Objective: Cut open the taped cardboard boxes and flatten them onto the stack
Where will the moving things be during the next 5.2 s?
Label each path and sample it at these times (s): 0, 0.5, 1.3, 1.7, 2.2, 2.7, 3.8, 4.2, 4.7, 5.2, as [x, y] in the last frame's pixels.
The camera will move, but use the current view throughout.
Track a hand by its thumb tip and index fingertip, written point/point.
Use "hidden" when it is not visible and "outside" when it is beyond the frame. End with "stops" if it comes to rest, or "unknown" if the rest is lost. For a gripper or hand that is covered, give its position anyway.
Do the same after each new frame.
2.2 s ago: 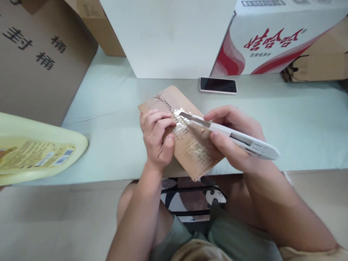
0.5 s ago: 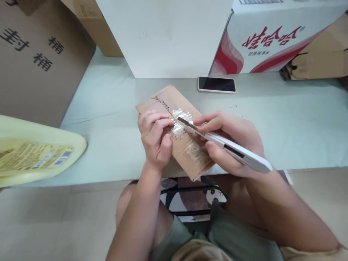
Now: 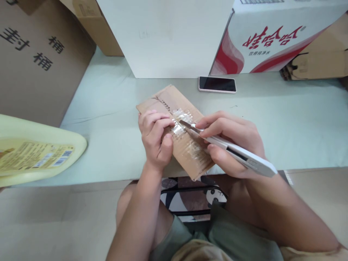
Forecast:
white utility knife: [231, 149] [227, 149] [255, 153] [240, 165] [245, 168] [236, 168] [231, 139] [231, 140] [272, 139] [223, 146]
left hand: [170, 134]/[176, 127] [171, 134]/[175, 127] [170, 137]/[168, 121] [158, 143]/[158, 117] [169, 146]/[176, 119] [164, 149]/[178, 126] [169, 145]/[178, 122] [170, 138]/[179, 120] [169, 138]/[182, 124] [168, 139]/[181, 127]
right hand: [210, 147]/[206, 146] [207, 147]/[202, 145] [227, 145]/[227, 154] [222, 151]/[222, 162] [222, 160]/[221, 166] [216, 155]/[214, 167] [211, 146]/[211, 144] [210, 163]/[213, 150] [317, 155]/[246, 123] [203, 140]/[200, 142]

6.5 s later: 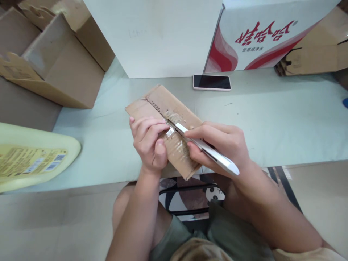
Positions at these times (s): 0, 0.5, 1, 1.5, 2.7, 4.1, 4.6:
small taped cardboard box: [171, 131] [171, 132] [171, 131] [171, 131] [171, 131] [163, 136] [163, 136]
white utility knife: [207, 149] [202, 145] [206, 147] [207, 147] [206, 145] [203, 147] [199, 142]
left hand: [160, 139]/[171, 132] [160, 140]/[170, 132] [160, 139]/[172, 132] [161, 139]/[171, 132] [155, 150]/[167, 124] [148, 167]/[148, 145] [168, 150]/[158, 132]
right hand: [190, 141]/[186, 143] [187, 140]/[183, 142] [193, 142]/[189, 144] [190, 141]/[186, 144] [188, 141]/[185, 139] [189, 142]/[185, 142] [181, 143]/[175, 137]

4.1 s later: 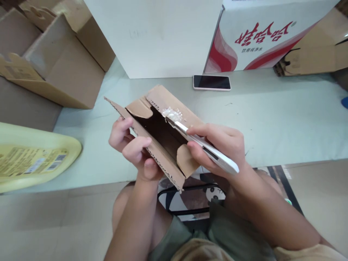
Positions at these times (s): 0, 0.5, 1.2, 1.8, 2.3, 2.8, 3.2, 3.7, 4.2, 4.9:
small taped cardboard box: [165, 136] [164, 136] [163, 136] [155, 141] [155, 141] [157, 140] [155, 141] stops
white utility knife: [204, 146] [201, 141] [187, 62] [154, 73] [157, 68] [160, 73] [164, 66] [162, 66] [168, 62] [170, 62]
left hand: [150, 166]/[150, 144] [170, 149]/[160, 131] [164, 145]/[157, 129] [144, 161]/[148, 141] [143, 162]/[148, 141] [146, 159]/[152, 136] [142, 162]/[147, 141] stops
right hand: [190, 141]/[186, 141] [182, 143]/[176, 136] [163, 58]/[174, 79] [145, 90]/[155, 90] [146, 90]/[153, 86] [148, 88]/[155, 89] [155, 84]/[153, 83] [149, 88]/[154, 86] [159, 82]/[159, 84] [159, 81]/[155, 82]

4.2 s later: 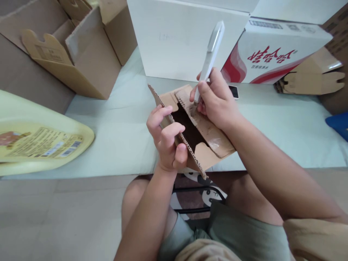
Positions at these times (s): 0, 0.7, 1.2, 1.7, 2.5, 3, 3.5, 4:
right hand: [199, 81]/[190, 83] [202, 80]/[188, 81] [200, 77]/[193, 82] [194, 84]/[188, 84] [197, 84]/[189, 83] [190, 89]/[186, 86] [198, 84]/[189, 84] [195, 84]/[190, 85]

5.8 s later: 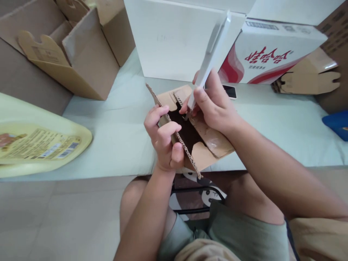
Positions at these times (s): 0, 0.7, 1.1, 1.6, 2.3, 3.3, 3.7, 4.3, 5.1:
small taped cardboard box: [189, 130] [190, 129] [194, 129] [169, 120] [194, 113] [181, 111] [181, 106] [174, 115] [167, 111]
white utility knife: [209, 63] [253, 54] [228, 122] [235, 126] [235, 126] [235, 126] [235, 126] [235, 126] [242, 123]
left hand: [180, 147]/[182, 128] [178, 146]/[180, 131] [178, 142]/[181, 131] [131, 122]/[134, 117] [144, 113]/[161, 117] [155, 120]/[149, 119] [153, 119]/[148, 120] [151, 120]/[147, 117] [140, 121]/[144, 115]
right hand: [194, 89]/[188, 86] [243, 69]/[228, 76] [233, 127]/[231, 124] [208, 131]/[196, 129] [230, 131]/[218, 108] [214, 127]/[210, 115] [202, 138]/[201, 120] [216, 125]/[214, 118] [234, 120]/[230, 123]

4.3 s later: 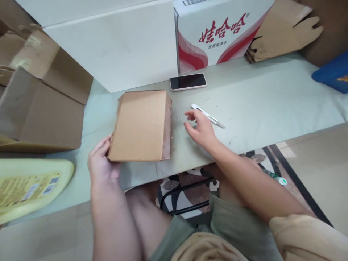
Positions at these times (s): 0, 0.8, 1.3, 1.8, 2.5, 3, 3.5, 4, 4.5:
small taped cardboard box: [141, 125] [136, 122] [136, 119] [138, 119] [139, 118] [141, 119] [142, 118] [139, 117] [140, 121]
white utility knife: [209, 117] [197, 119] [192, 126] [192, 127] [192, 131] [196, 134] [192, 139] [204, 122] [197, 114]
left hand: [114, 140]/[113, 137] [108, 143]/[111, 135] [110, 144]/[110, 136] [112, 144]/[113, 135] [114, 143]/[109, 137] [114, 142]/[106, 137] [116, 140]/[108, 135] [115, 142]/[105, 138] [99, 143]/[105, 138]
right hand: [185, 123]/[183, 116] [188, 119]/[193, 119] [184, 130]/[188, 127] [187, 120]/[185, 125] [185, 126]/[184, 131] [188, 130]/[187, 134] [181, 135]/[181, 138] [198, 123]/[195, 117] [189, 133]/[184, 131]

